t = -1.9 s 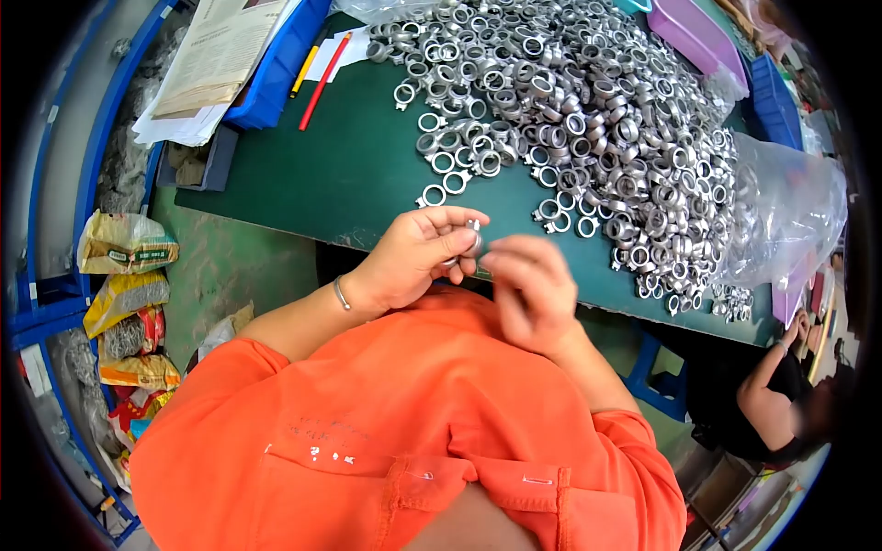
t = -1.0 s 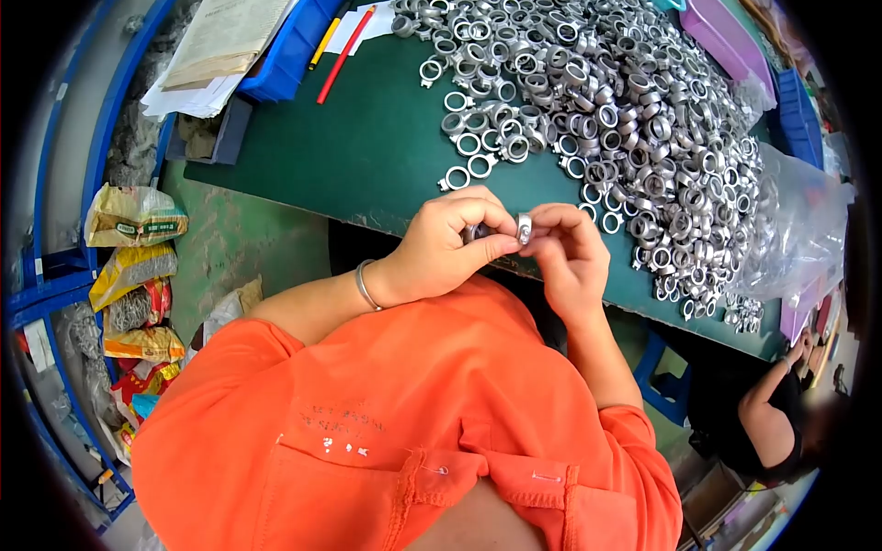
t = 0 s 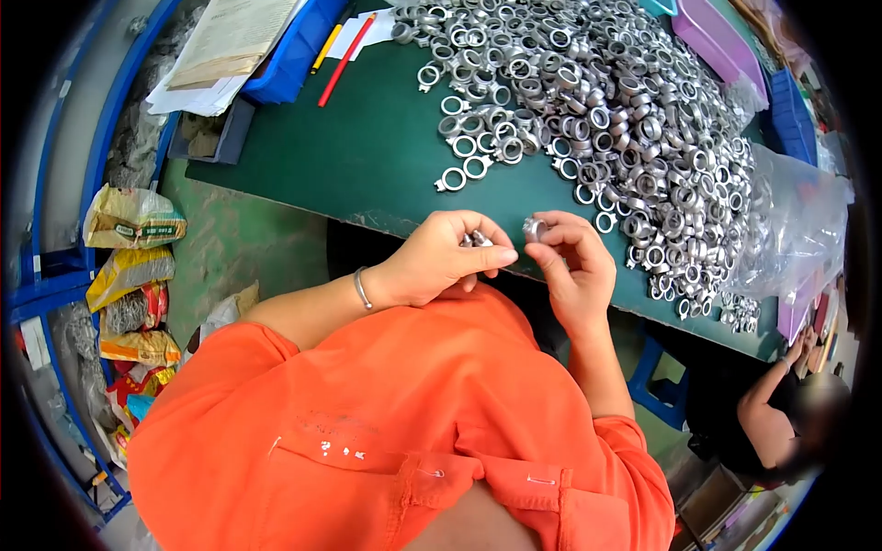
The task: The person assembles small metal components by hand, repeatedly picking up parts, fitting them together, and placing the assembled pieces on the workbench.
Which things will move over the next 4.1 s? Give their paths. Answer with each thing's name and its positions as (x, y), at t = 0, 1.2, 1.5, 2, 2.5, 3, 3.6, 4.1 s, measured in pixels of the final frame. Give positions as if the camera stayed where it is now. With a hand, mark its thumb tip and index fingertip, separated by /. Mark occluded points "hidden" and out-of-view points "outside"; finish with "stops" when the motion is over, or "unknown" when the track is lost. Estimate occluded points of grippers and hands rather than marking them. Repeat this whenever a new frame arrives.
bunch of silver metal rings: (477, 240) (429, 220) (410, 284) hidden hidden hidden hidden hidden
silver metal ring: (533, 229) (462, 236) (425, 283) hidden hidden hidden hidden hidden
silver metal ring: (452, 179) (452, 179) (452, 179) (520, 233) (513, 243) (507, 246) (534, 200) hidden
left hand: (509, 252)/(505, 253) (444, 228)/(442, 201) (419, 274)/(439, 264) (471, 254)/(478, 248) (499, 256)/(504, 248) (497, 260)/(501, 255) (494, 221)/(492, 201) (479, 200)/(478, 195)
right hand: (529, 246)/(544, 238) (482, 215)/(473, 190) (588, 223)/(594, 208) (524, 252)/(529, 242) (513, 262)/(526, 243) (523, 242)/(502, 229) (535, 208)/(535, 181) (688, 11)/(683, 4)

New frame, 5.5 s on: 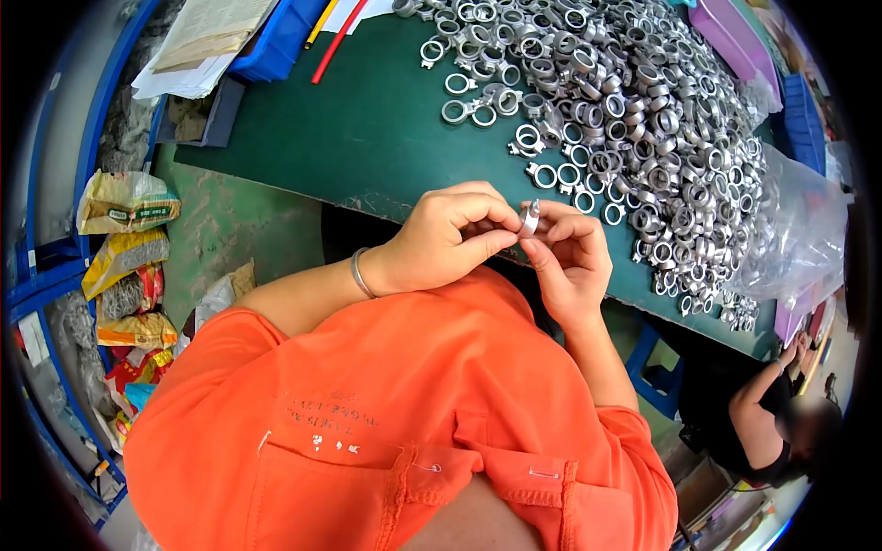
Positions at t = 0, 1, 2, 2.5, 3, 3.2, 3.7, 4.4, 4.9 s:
silver metal ring: (531, 219) (488, 211) (475, 220) (467, 226) (461, 228) (471, 204) (471, 211) (459, 226) (462, 203)
silver metal ring: (568, 174) (569, 176) (524, 217) (525, 226) hidden hidden hidden hidden hidden
silver metal ring: (544, 176) (544, 176) (544, 176) (544, 176) (528, 185) (518, 206) (518, 208) hidden hidden
silver metal ring: (526, 136) (526, 136) (526, 136) (526, 136) (526, 136) (526, 136) (526, 136) (513, 187) (512, 193)
left hand: (508, 240)/(515, 230) (494, 212)/(511, 195) (507, 239)/(514, 232) (505, 235)/(512, 228) (486, 198)/(483, 200) (504, 220)/(506, 216) (499, 219)/(503, 205) (487, 187)/(494, 198) (495, 218)/(497, 211)
right hand: (525, 244)/(547, 233) (567, 198)/(572, 186) (518, 237)/(549, 202) (515, 242)/(552, 222) (529, 207)/(540, 200) (517, 225)/(525, 222) (523, 221)/(526, 192) (512, 205)/(518, 194) (510, 219)/(528, 207)

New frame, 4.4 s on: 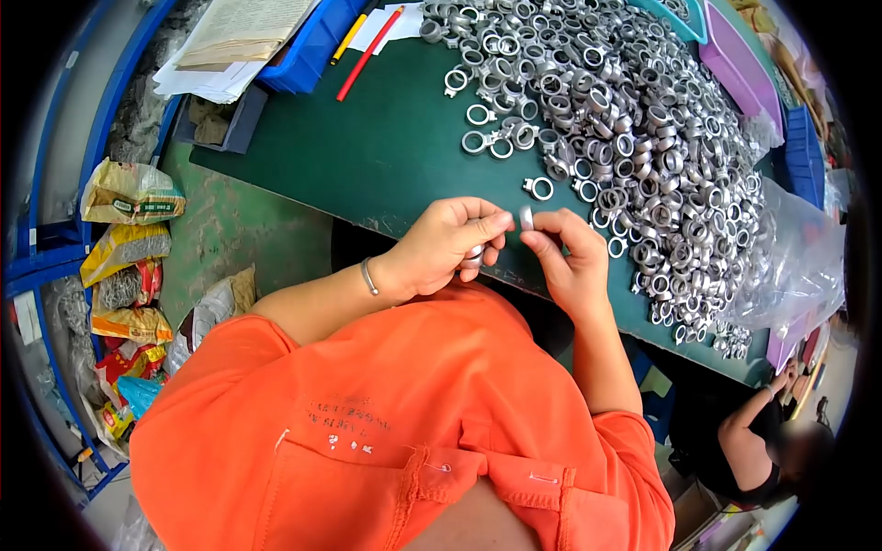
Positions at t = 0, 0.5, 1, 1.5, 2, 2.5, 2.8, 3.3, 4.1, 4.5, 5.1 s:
silver metal ring: (474, 253) (478, 232) (479, 229) (470, 239) (483, 247) (465, 287) (444, 278) hidden hidden hidden hidden
silver metal ring: (542, 187) (542, 187) (542, 187) (529, 208) (529, 246) (479, 257) hidden hidden hidden hidden hidden
silver metal ring: hidden hidden hidden hidden (593, 241) (583, 249) (577, 253) (571, 270) (482, 240) (478, 237) (472, 232)
silver metal ring: hidden hidden hidden hidden hidden hidden hidden hidden hidden (556, 202) (539, 219)
left hand: (503, 218)/(508, 229) (509, 248)/(511, 241) (508, 240)/(515, 233) (501, 222)/(504, 228) (515, 261)/(517, 254) (495, 261)/(505, 277) (461, 256)/(471, 266) (453, 279)/(470, 260) (493, 210)/(514, 220) (500, 220)/(509, 216) (518, 214)/(526, 220)
right hand: (524, 237)/(531, 226) (522, 250)/(540, 240) (523, 257)/(543, 254) (533, 225)/(537, 222) (534, 257)/(531, 244) (560, 263)/(565, 254) (574, 272)/(577, 265) (565, 279)/(567, 273) (540, 229)/(532, 216) (554, 198)/(547, 197) (547, 217)/(544, 202)

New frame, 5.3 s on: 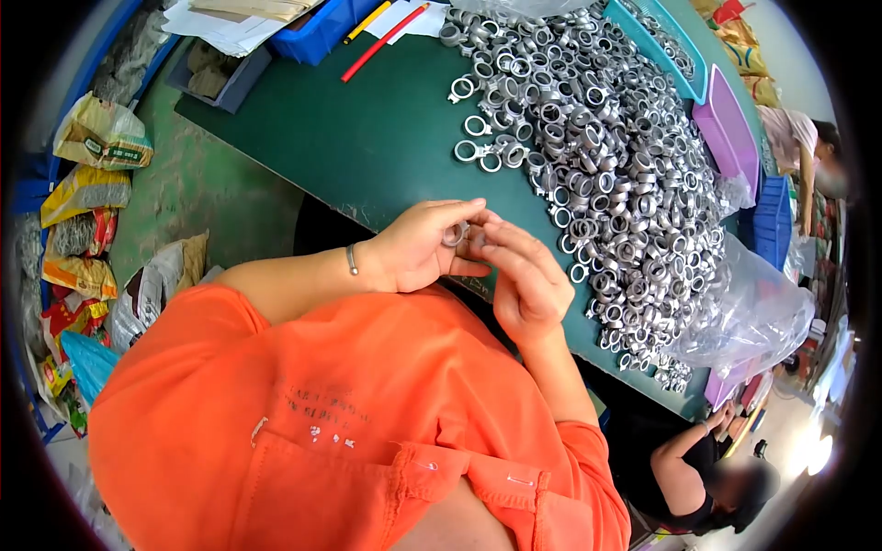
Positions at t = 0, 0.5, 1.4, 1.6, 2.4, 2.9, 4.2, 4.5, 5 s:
silver metal ring: (453, 236) (457, 249) (463, 221) (455, 254) (456, 255) (460, 240) (457, 244) (458, 246) (455, 260)
silver metal ring: hidden (521, 204) (512, 228) hidden hidden hidden hidden hidden hidden
silver metal ring: hidden hidden hidden (533, 167) (504, 232) (501, 241) (501, 260) (501, 262) (492, 271)
left hand: (477, 203)/(495, 219) (485, 219)/(488, 225) (487, 219)/(497, 217) (484, 220)/(485, 231) (485, 225)/(484, 236) (491, 255)/(488, 249) (490, 252)/(497, 248) (488, 255)/(499, 250) (482, 279)/(493, 268)
right hand: (506, 251)/(494, 242) (525, 220)/(528, 217) (501, 250)/(506, 237) (536, 187)/(540, 171) (500, 247)/(521, 235) (521, 243)/(523, 228) (483, 274)/(503, 268) (479, 274)/(501, 271) (519, 249)/(521, 236)

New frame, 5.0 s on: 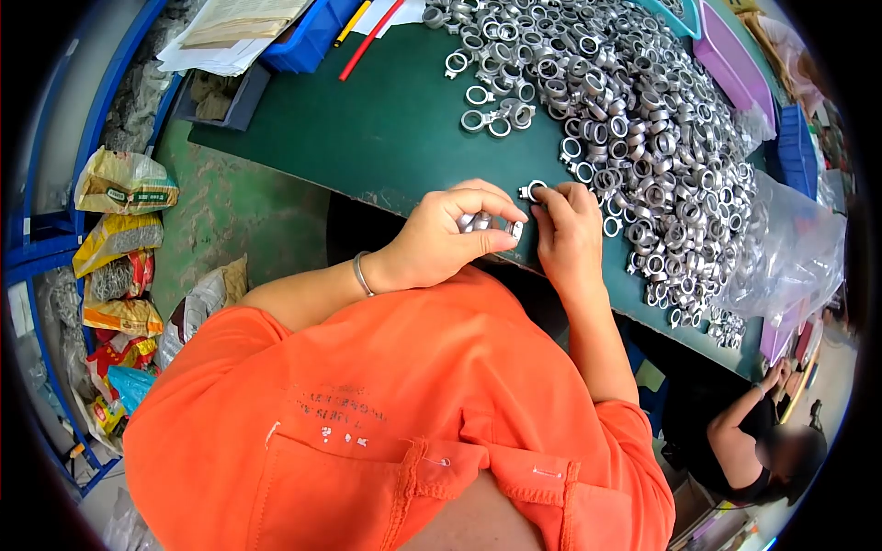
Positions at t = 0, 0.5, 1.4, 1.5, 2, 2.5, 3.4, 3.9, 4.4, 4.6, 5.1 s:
silver metal ring: (536, 190) (533, 207) (553, 233) (550, 232) (463, 202) (482, 216) (497, 212) (495, 211) (483, 201) (482, 195) (479, 195)
silver metal ring: hidden hidden hidden hidden hidden hidden (548, 168) (548, 168) (553, 172) (532, 199) (530, 203)
silver metal ring: (471, 120) (471, 120) (471, 120) (471, 120) (471, 120) (507, 164) stops
left hand: (506, 239)/(516, 226) (499, 246)/(514, 229) (468, 213)/(477, 213) (458, 236)/(466, 230) (460, 167)/(484, 185) (482, 195)/(490, 208) (523, 232)/(524, 223) (520, 231)/(530, 216) (512, 206)/(510, 212) (512, 197)/(516, 199) (508, 198)/(513, 206)
right hand: (543, 208)/(542, 193) (534, 221)/(541, 214) (557, 231)/(547, 218) (554, 229)/(548, 216) (492, 193)/(479, 192) (535, 190)/(536, 160) (549, 212)/(557, 186) (547, 212)/(537, 202) (559, 188)/(558, 175) (529, 215)/(545, 203) (524, 220)/(545, 191)

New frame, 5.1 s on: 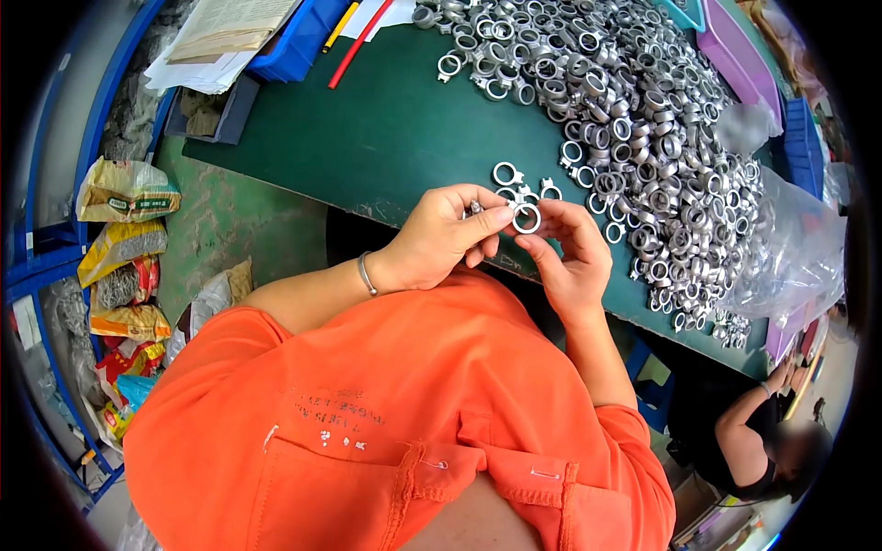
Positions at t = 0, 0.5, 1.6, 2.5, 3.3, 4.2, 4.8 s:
silver metal ring: (474, 208) (462, 212) (478, 221) (467, 215) hidden hidden (470, 228)
silver metal ring: (550, 193) (550, 193) (524, 227) (521, 231) (517, 228) hidden hidden
silver metal ring: (528, 204) (528, 204) (528, 204) (528, 204) (528, 204) (528, 204) (524, 231)
left hand: (504, 212)/(510, 218) (496, 210)/(502, 216) (517, 231)/(517, 234) (498, 213)/(499, 220) (493, 212)/(491, 220) (469, 201)/(472, 204) (509, 234)/(512, 240)
right hand: (521, 234)/(543, 204) (660, 35)/(650, 27) (524, 247)/(529, 237) (544, 228)/(531, 218) (537, 229)/(522, 224) (582, 169)/(584, 155) (527, 246)/(527, 237)

